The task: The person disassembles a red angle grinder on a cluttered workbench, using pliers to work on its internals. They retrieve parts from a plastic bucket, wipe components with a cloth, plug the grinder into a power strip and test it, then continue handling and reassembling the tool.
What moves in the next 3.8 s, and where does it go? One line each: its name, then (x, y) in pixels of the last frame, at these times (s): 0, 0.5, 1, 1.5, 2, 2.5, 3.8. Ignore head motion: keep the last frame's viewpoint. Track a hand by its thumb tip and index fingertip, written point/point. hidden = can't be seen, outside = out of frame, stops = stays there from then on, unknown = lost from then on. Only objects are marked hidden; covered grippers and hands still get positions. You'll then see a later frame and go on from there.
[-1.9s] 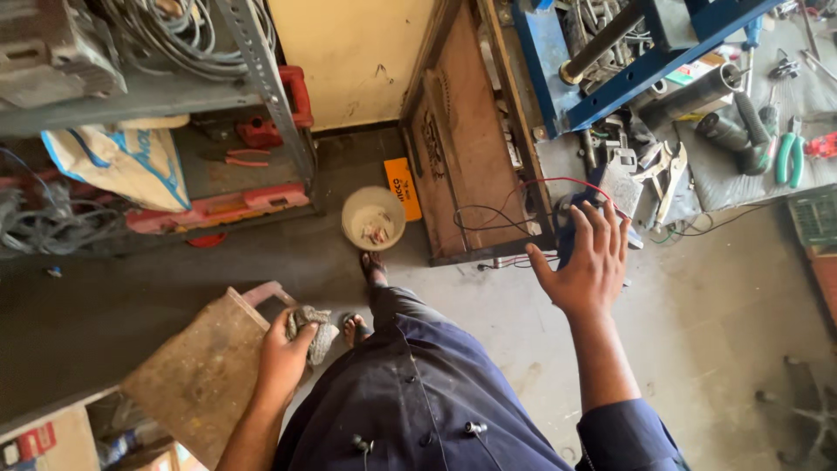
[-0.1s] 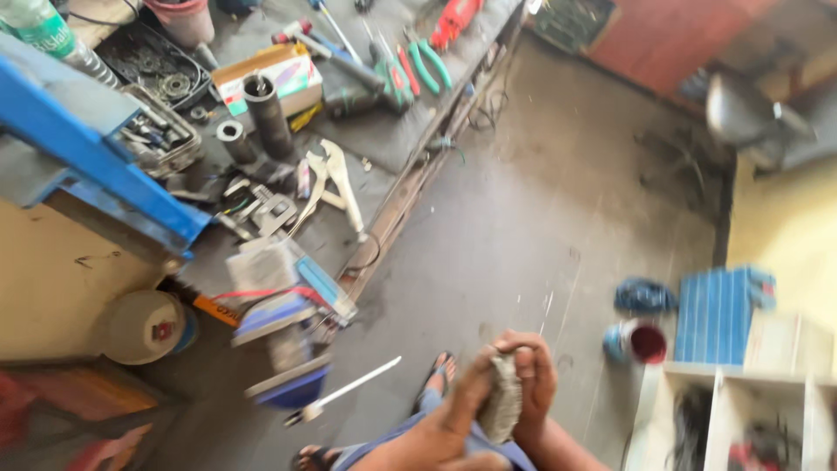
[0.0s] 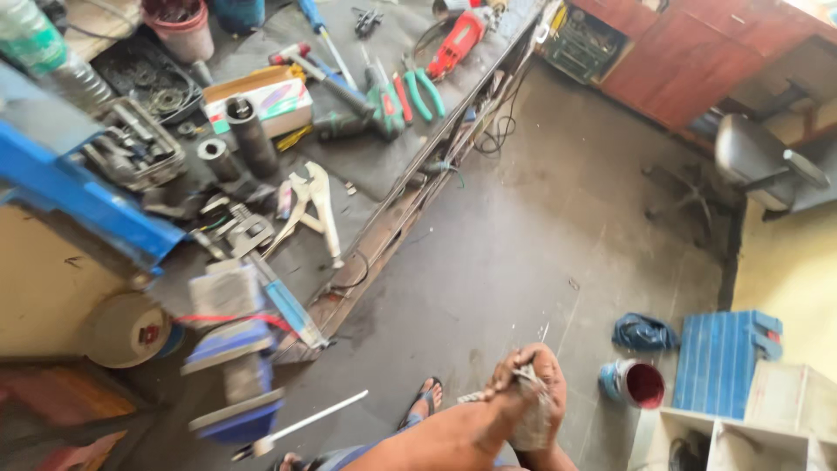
small grey knitted rag: (530, 408) (505, 255) (496, 125) outside (367, 5) (385, 15) (407, 21)
left hand: outside/(523, 391) (524, 276)/(510, 250) (490, 138)/(497, 125) (408, 3)/outside (393, 21)/(377, 17) (397, 25)/(383, 23) (487, 22)/(487, 30)
right hand: (544, 356)/(515, 362) (539, 247)/(479, 273) (517, 158)/(500, 141) (497, 57)/(488, 40) (489, 17)/(485, 3) (496, 5)/outside (503, 1)/outside

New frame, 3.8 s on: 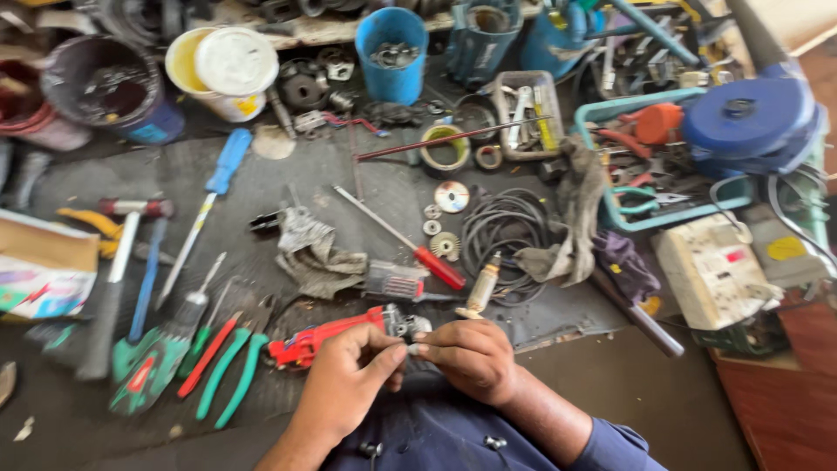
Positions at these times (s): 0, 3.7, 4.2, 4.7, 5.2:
left hand: (400, 349)/(399, 355) (203, 393)/(202, 381) (251, 399)/(215, 348) (291, 350)/(288, 289) (299, 333)/(292, 285)

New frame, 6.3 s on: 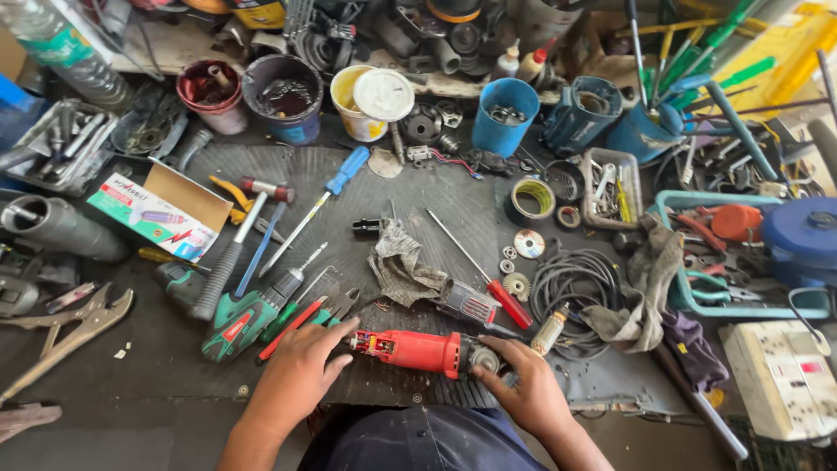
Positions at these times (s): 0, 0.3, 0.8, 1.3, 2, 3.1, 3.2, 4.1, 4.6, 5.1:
coiled dark power cord: (573, 298) (573, 298) (573, 298) (573, 298) (573, 298) (573, 298) (573, 298) (637, 305) (618, 309) (592, 324)
long stained grey cloth: (645, 290) (645, 290) (645, 290) (645, 290) (705, 238) (607, 250) (604, 253) (532, 235) stops
dark purple cloth: (693, 351) (693, 351) (693, 351) (693, 351) (693, 351) (693, 351) (688, 304) (694, 348) stops
left hand: (348, 362)/(352, 321) (352, 364)/(352, 328) (345, 360)/(351, 329) (314, 341)/(318, 314) (500, 358)/(503, 328) (574, 278)/(587, 251) (563, 258)/(572, 249) (654, 357)/(681, 318) (677, 382)/(711, 334) (475, 427)/(484, 409)
right hand: (478, 376)/(485, 343) (484, 367)/(486, 348) (487, 375)/(486, 357) (495, 374)/(514, 345) (729, 290)/(738, 273) (625, 282)/(640, 268) (672, 287)/(686, 278) outside (800, 358)/(794, 354) (779, 367)/(781, 366)

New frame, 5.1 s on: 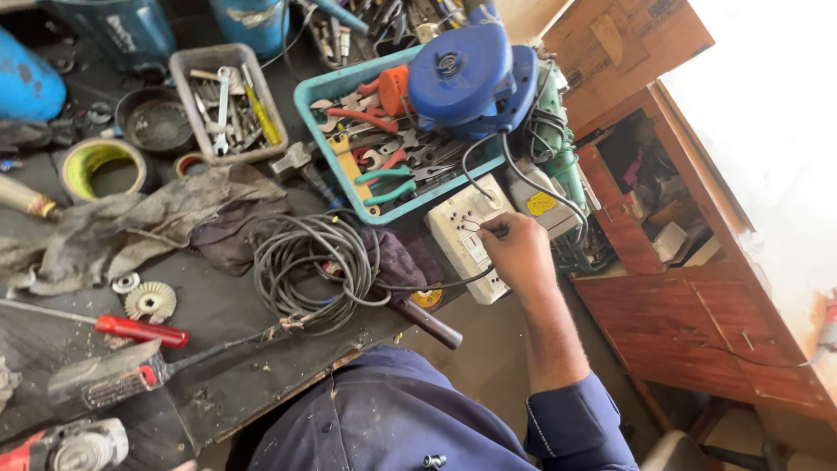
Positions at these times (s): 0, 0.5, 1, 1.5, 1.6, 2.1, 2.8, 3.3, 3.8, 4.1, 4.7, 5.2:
red angle grinder: (46, 453) (46, 453) (46, 453) (46, 453) (46, 453) (46, 453) (29, 461) outside outside outside (60, 436) (84, 429)
coiled dark power cord: (314, 271) (320, 271) (324, 268) (325, 268) (328, 267) (358, 250) (387, 225) (400, 224) (406, 230) (397, 237) (370, 252) (360, 248)
left hand: (233, 449)/(231, 428) outside outside outside outside outside (75, 466)/(44, 423) outside/(63, 453) outside outside/(76, 453) outside (95, 448)/(82, 468)
right hand: (480, 232)/(485, 228) (475, 224)/(481, 220) (473, 227)/(477, 224) (470, 221)/(473, 219) (472, 223)/(474, 219) (482, 214)/(478, 206) (490, 202)/(489, 194) (479, 193)/(477, 183) (481, 201)/(483, 191) (492, 208)/(491, 201) (486, 214)/(485, 209) (480, 212)/(479, 206)

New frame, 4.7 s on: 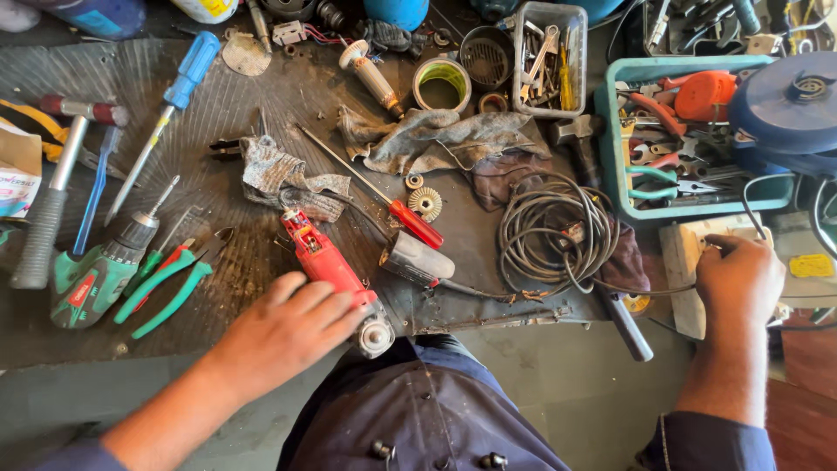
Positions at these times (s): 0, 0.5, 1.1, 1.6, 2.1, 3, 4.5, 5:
red angle grinder: (332, 272) (324, 272) (352, 267) (369, 262) (469, 261) (503, 275) (493, 296) (459, 290)
grey grinder rear cover: (417, 260) (417, 260) (420, 261) (415, 268) (432, 253) (503, 203) (476, 222) (473, 225)
coiled dark power cord: (557, 235) (552, 228) (547, 222) (554, 231) (536, 229) (546, 233) (535, 235) (534, 237)
left hand: (326, 333)/(357, 305) (350, 292)/(323, 301) (359, 284)/(371, 272) (342, 292)/(389, 259) (523, 347)/(490, 249) (554, 326)/(522, 232) (539, 320)/(515, 258) (529, 310)/(508, 263)
right hand: (713, 250)/(711, 244) (708, 245)/(706, 238) (705, 242)/(703, 231) (707, 245)/(709, 234) (696, 248)/(697, 238) stops

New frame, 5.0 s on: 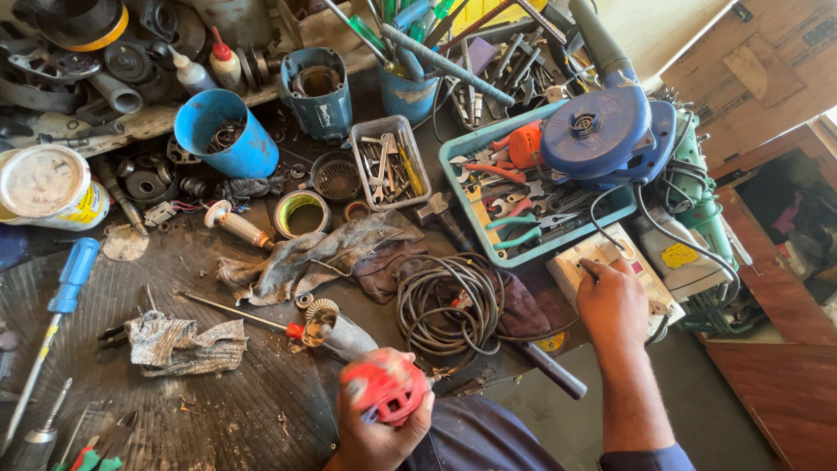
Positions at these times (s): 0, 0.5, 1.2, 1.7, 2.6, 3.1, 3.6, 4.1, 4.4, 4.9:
red angle grinder: (385, 389) (386, 376) (403, 352) (401, 354) (412, 350) (398, 346) (400, 346) (401, 346) (407, 338) (440, 294)
grey grinder rear cover: (340, 336) (327, 354) (349, 322) (350, 322) (356, 315) (348, 315) (348, 316) (349, 316) (351, 315) (376, 297)
coiled dark power cord: (449, 306) (450, 305) (458, 300) (456, 302) (459, 299) (457, 304) (458, 303) (458, 303) (460, 303) (473, 301)
left hand: (429, 396)/(395, 356) (426, 385)/(390, 348) (432, 379)/(414, 343) (436, 397)/(414, 354) (446, 373)/(413, 338) (437, 369)/(405, 327) (440, 372)/(407, 329) (440, 372)/(408, 334) (443, 367)/(411, 338) (473, 336)/(448, 302)

